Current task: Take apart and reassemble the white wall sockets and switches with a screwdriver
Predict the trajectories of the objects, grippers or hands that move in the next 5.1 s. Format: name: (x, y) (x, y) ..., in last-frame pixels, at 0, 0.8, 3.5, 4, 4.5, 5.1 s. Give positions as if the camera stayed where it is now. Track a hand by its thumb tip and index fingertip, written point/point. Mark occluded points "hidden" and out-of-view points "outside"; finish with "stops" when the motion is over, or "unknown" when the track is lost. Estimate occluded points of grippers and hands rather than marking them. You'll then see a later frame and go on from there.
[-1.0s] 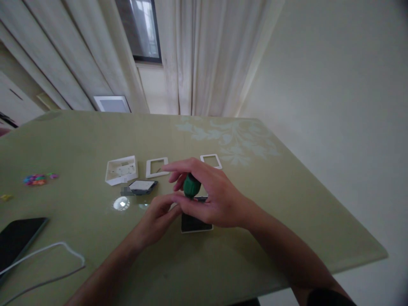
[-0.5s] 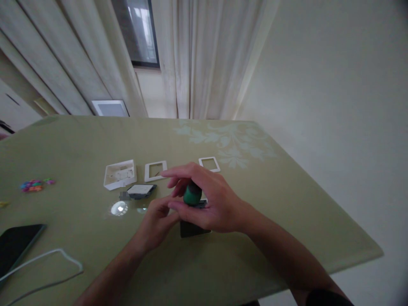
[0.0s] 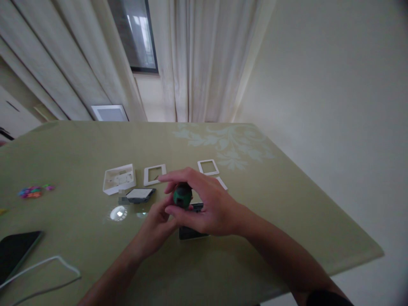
green-handled screwdriver: (182, 196) (228, 167) hidden hidden (214, 212) (214, 212)
black switch module: (193, 227) (193, 227) (158, 207) (161, 208) (164, 196) (248, 169)
left hand: (190, 210)/(185, 212) (191, 238)/(197, 211) unknown
right hand: (169, 209)/(158, 182) (218, 170)/(232, 155) (157, 228)/(147, 191) (158, 230)/(149, 190) (161, 214)/(163, 159) (249, 163)/(247, 160)

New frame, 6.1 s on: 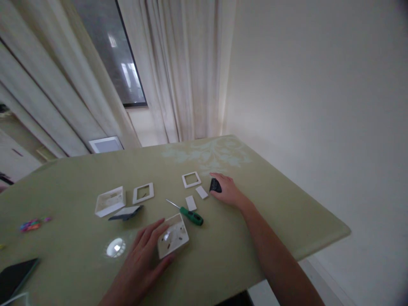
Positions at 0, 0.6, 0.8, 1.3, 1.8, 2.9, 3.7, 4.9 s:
green-handled screwdriver: (188, 214) (201, 189) (224, 175) (224, 180) (216, 179) (213, 175) (216, 177) (195, 203)
black switch module: (215, 185) (220, 186) (220, 186) (219, 187) (210, 184) (204, 184) stops
white mounting box: (172, 235) (171, 221) (180, 206) (187, 196) (180, 190) (172, 190) stops
white mounting box: (110, 201) (110, 201) (110, 201) (110, 201) (110, 201) (112, 193) (176, 247) (176, 247)
grey and white socket module: (126, 213) (126, 213) (126, 213) (126, 213) (126, 213) (126, 213) (128, 217) (183, 212)
left hand: (167, 250)/(169, 225) (164, 238)/(166, 223) (174, 219)/(176, 208) (203, 206)/(205, 193) (196, 193)/(198, 192) (120, 192)/(106, 189) (137, 217)/(125, 201) (166, 223)/(163, 199)
right hand: (209, 193)/(207, 177) (202, 189)/(197, 182) (221, 171)/(216, 172) (217, 186)/(220, 182) (209, 183)/(211, 179) (215, 177)/(213, 175) (213, 176)/(215, 175) (185, 206)/(185, 201)

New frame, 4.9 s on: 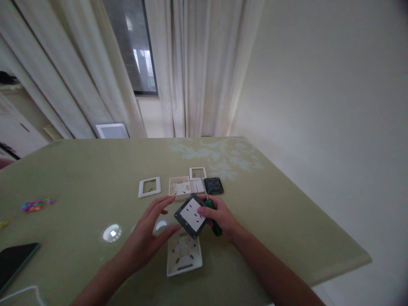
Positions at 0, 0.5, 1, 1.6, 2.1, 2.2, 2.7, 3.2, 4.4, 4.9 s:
green-handled screwdriver: (211, 210) (207, 213) (205, 214) (206, 210) (208, 207) (208, 206) (210, 202) stops
white mounting box: (184, 253) (174, 230) (183, 228) stops
grey and white socket module: (193, 215) (186, 220) (185, 222) stops
small metal screw: (151, 189) (151, 189) (151, 189) (151, 189) (151, 189) (151, 189) hidden hidden (174, 218) (175, 222)
left hand: (174, 224)/(173, 199) (177, 244)/(172, 203) (177, 243)/(177, 208) (177, 241)/(178, 211) (177, 233)/(175, 207) (166, 211)/(167, 202) (153, 188)/(149, 189) (150, 184)/(156, 183) (169, 218)/(174, 218) (170, 223)/(176, 223)
right hand: (196, 209)/(194, 202) (192, 212)/(198, 216) (193, 214)/(198, 221) (192, 219)/(199, 215) (195, 206)/(196, 208) (197, 204)/(197, 207) (199, 200)/(200, 200) (201, 199)/(201, 198) (203, 198)/(204, 198) (203, 198)/(204, 198)

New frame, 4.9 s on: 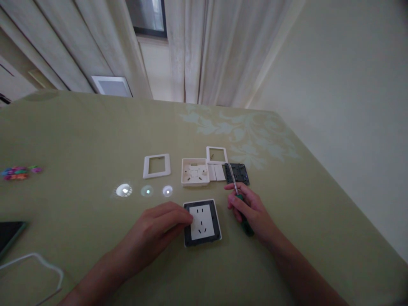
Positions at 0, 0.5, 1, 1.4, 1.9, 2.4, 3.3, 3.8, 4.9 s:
green-handled screwdriver: (240, 200) (240, 200) (240, 198) (240, 198) (240, 199) (240, 198) (237, 193) (230, 196) (229, 188)
left hand: (185, 222)/(193, 223) (184, 227)/(192, 230) (192, 236)/(195, 221) (188, 248)/(196, 207) (193, 243)/(198, 203) (192, 245)/(198, 201) (193, 244)/(198, 202) (194, 241)/(195, 207) (193, 243)/(199, 208)
right hand: (229, 194)/(225, 189) (228, 194)/(225, 189) (228, 194)/(226, 189) (228, 193)/(225, 189) (228, 193)/(226, 189) (228, 193)/(226, 189) (232, 193)/(231, 182) (225, 195)/(222, 189) (229, 192)/(231, 176)

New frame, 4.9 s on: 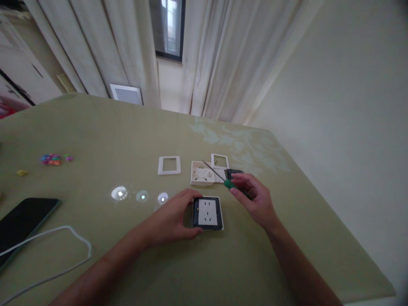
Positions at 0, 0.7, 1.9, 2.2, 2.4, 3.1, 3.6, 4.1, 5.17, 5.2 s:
green-handled screwdriver: (231, 185) (255, 153) (253, 165) (255, 164) (255, 164) (254, 164) (254, 165) (246, 167) (217, 170) (217, 170)
left hand: (199, 230)/(205, 201) (200, 229)/(205, 199) (196, 208)/(201, 209) (197, 210)/(200, 212) (200, 223)/(202, 200) (199, 232)/(204, 193) (202, 232)/(204, 192) (201, 231)/(203, 193) stops
right hand: (231, 188)/(232, 176) (242, 153)/(272, 127) (234, 166)/(252, 139) (232, 166)/(257, 139) (232, 163)/(251, 139) (230, 166)/(256, 139) (238, 161)/(254, 139) (225, 167)/(240, 146) (201, 169)/(210, 154) (201, 169)/(210, 154)

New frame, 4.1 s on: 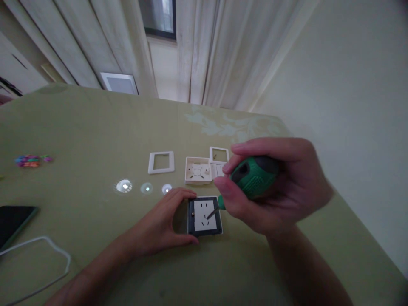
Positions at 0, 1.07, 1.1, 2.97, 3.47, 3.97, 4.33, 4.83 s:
green-handled screwdriver: (245, 182) (208, 175) (208, 175) (205, 216) (199, 210) (201, 207) (213, 216) (206, 220)
left hand: (196, 239)/(198, 195) (196, 237)/(200, 198) (196, 237)/(200, 198) (196, 237)/(203, 204) (195, 236)/(203, 201) stops
right hand: (214, 177)/(236, 149) (188, 173)/(198, 155) (188, 173)/(198, 155) (197, 226)/(194, 200) (199, 217)/(186, 193) (202, 220)/(186, 190) (197, 225)/(192, 201) (205, 227)/(181, 200)

